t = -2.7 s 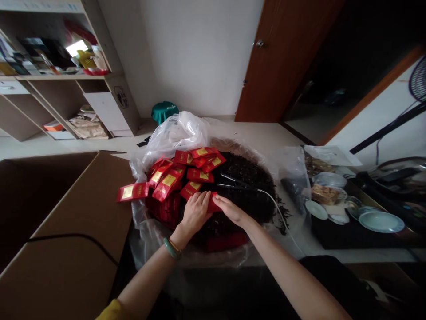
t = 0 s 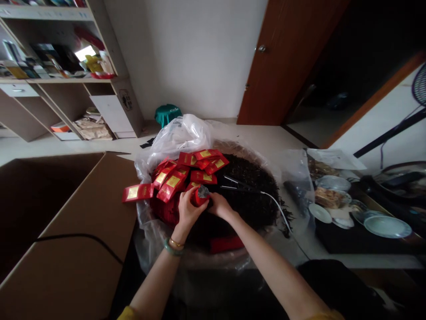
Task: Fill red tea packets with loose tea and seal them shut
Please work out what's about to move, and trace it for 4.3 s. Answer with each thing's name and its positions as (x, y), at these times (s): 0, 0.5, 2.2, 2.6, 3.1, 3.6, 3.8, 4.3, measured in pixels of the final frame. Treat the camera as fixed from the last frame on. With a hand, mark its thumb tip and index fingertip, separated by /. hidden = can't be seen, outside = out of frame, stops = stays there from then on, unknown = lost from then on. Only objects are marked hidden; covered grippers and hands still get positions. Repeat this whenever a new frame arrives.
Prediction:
red tea packet: (200, 196) (199, 197) (210, 196) (211, 199) (213, 205) (207, 206) (210, 210) (206, 210)
left hand: (205, 201)/(197, 188) (205, 201)/(197, 188) (211, 208)/(207, 203) (212, 209)/(208, 202) (212, 202)/(212, 196) (208, 190)/(208, 191) (210, 194)/(210, 195) (218, 206)/(216, 202)
right hand: (208, 209)/(205, 200) (205, 191)/(201, 182) (210, 190)/(211, 191) (213, 192)/(222, 197) (210, 192)/(212, 188) (210, 193)/(214, 194) (209, 193)/(213, 193) (205, 193)/(208, 195)

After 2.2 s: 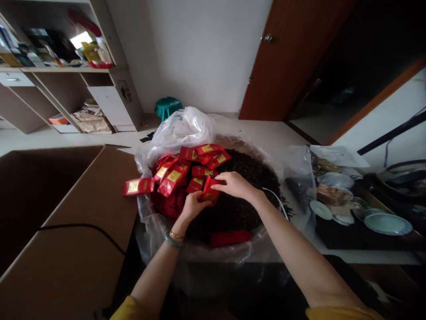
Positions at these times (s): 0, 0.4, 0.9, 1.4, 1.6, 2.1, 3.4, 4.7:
red tea packet: (211, 191) (212, 194) (214, 200) (208, 201) (211, 205) (207, 205) stops
black handheld heat sealer: (249, 185) (249, 185) (249, 185) (249, 185) (249, 185) (249, 185) (210, 185) (211, 184)
left hand: (212, 203)/(208, 198) (213, 204)/(209, 197) (213, 197)/(213, 191) (209, 185)/(209, 186) (211, 189)/(211, 190) (219, 201)/(217, 197) (216, 195)/(214, 194) (211, 190)/(210, 190)
right hand: (211, 186)/(212, 186) (214, 187)/(223, 192) (212, 187)/(213, 184) (211, 188)/(215, 189) (210, 188)/(214, 189) (206, 188)/(209, 190) (211, 191)/(207, 185) (212, 188)/(208, 183)

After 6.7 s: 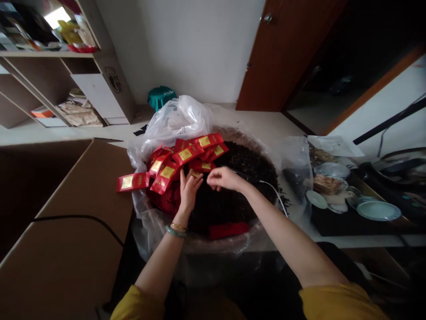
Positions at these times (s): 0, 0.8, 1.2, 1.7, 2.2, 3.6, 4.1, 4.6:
red tea packet: hidden (211, 191) (210, 194) (211, 196) (215, 193) (209, 190) (205, 186) (201, 185)
left hand: (192, 175)/(180, 167) (212, 187)/(214, 189) (213, 187)/(211, 193) (215, 192)/(212, 195) (212, 187)/(211, 185) (213, 195)/(209, 181) (208, 191)/(202, 179) (206, 189)/(198, 177)
right hand: (205, 182)/(205, 183) (218, 179)/(218, 165) (213, 179)/(210, 174) (213, 186)/(218, 189) (216, 188)/(213, 187) (204, 183)/(205, 195) (224, 163)/(216, 179) (205, 211)/(203, 189)

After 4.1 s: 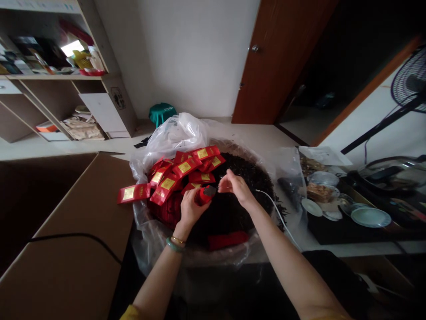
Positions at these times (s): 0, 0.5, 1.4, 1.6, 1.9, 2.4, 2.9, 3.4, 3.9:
handful of loose tea: hidden hidden (223, 177) (212, 179) (210, 179) (207, 180) (209, 180) (204, 185) hidden
left hand: (208, 200)/(202, 189) (206, 198)/(198, 187) (205, 197)/(193, 181) (206, 198)/(198, 182) (206, 199)/(199, 184) (207, 199)/(201, 188) (204, 198)/(199, 187) (205, 197)/(198, 184) (204, 197)/(196, 185)
right hand: (221, 174)/(215, 189) (205, 221)/(203, 199) (216, 181)/(219, 175) (207, 183)/(209, 176) (206, 186)/(205, 180) (202, 189)/(202, 181) (210, 187)/(203, 182) (203, 192)/(194, 181) (199, 190)/(198, 183)

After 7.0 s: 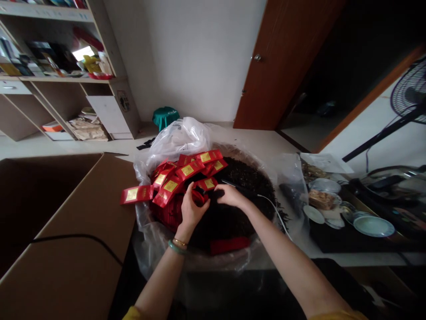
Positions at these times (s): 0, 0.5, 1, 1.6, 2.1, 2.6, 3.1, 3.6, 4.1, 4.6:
red tea packet: (198, 196) (206, 196) (209, 197) (210, 196) (208, 199) (209, 209) (207, 211) (211, 209) (210, 203) (213, 209)
handful of loose tea: (217, 195) (211, 178) (213, 184) hidden hidden hidden hidden hidden hidden hidden
left hand: (207, 199)/(194, 183) (207, 201)/(206, 188) (206, 195)/(209, 196) (208, 194)/(209, 195) (214, 201)/(211, 194) (217, 205)/(213, 199) (215, 200)/(210, 196) (208, 191)/(206, 192) (210, 195)/(197, 181) (213, 196)/(210, 192)
right hand: (217, 201)/(213, 195) (208, 186)/(204, 178) (214, 189)/(206, 186) (218, 198)/(213, 191) (211, 191)/(211, 191) (213, 192)/(213, 192) (210, 198)/(211, 198) (215, 192)/(216, 193) (214, 192)/(215, 193) (210, 196)/(211, 196)

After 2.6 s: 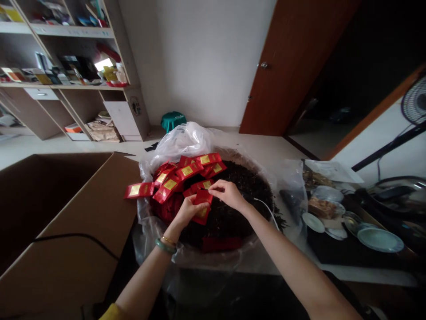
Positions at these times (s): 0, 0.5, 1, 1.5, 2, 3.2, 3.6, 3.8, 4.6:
red tea packet: (202, 207) (200, 209) (205, 207) (204, 202) (206, 207) (207, 214) stops
black handheld heat sealer: (245, 196) (245, 196) (245, 196) (245, 196) (245, 196) (214, 195) (214, 195) (215, 196) (218, 192)
left hand: (210, 204)/(208, 199) (208, 199)/(205, 195) (202, 190)/(201, 191) (204, 194)/(194, 181) (206, 195)/(204, 191) (215, 207)/(213, 204) (217, 209)/(215, 204) (216, 210)/(214, 206) (213, 199)/(212, 196)
right hand: (207, 191)/(208, 192) (204, 197)/(206, 197) (209, 191)/(210, 193) (208, 192)/(210, 193) (204, 195)/(206, 196) (213, 202)/(207, 194) (215, 203)/(210, 192) (216, 202)/(211, 195) (221, 198)/(216, 188)

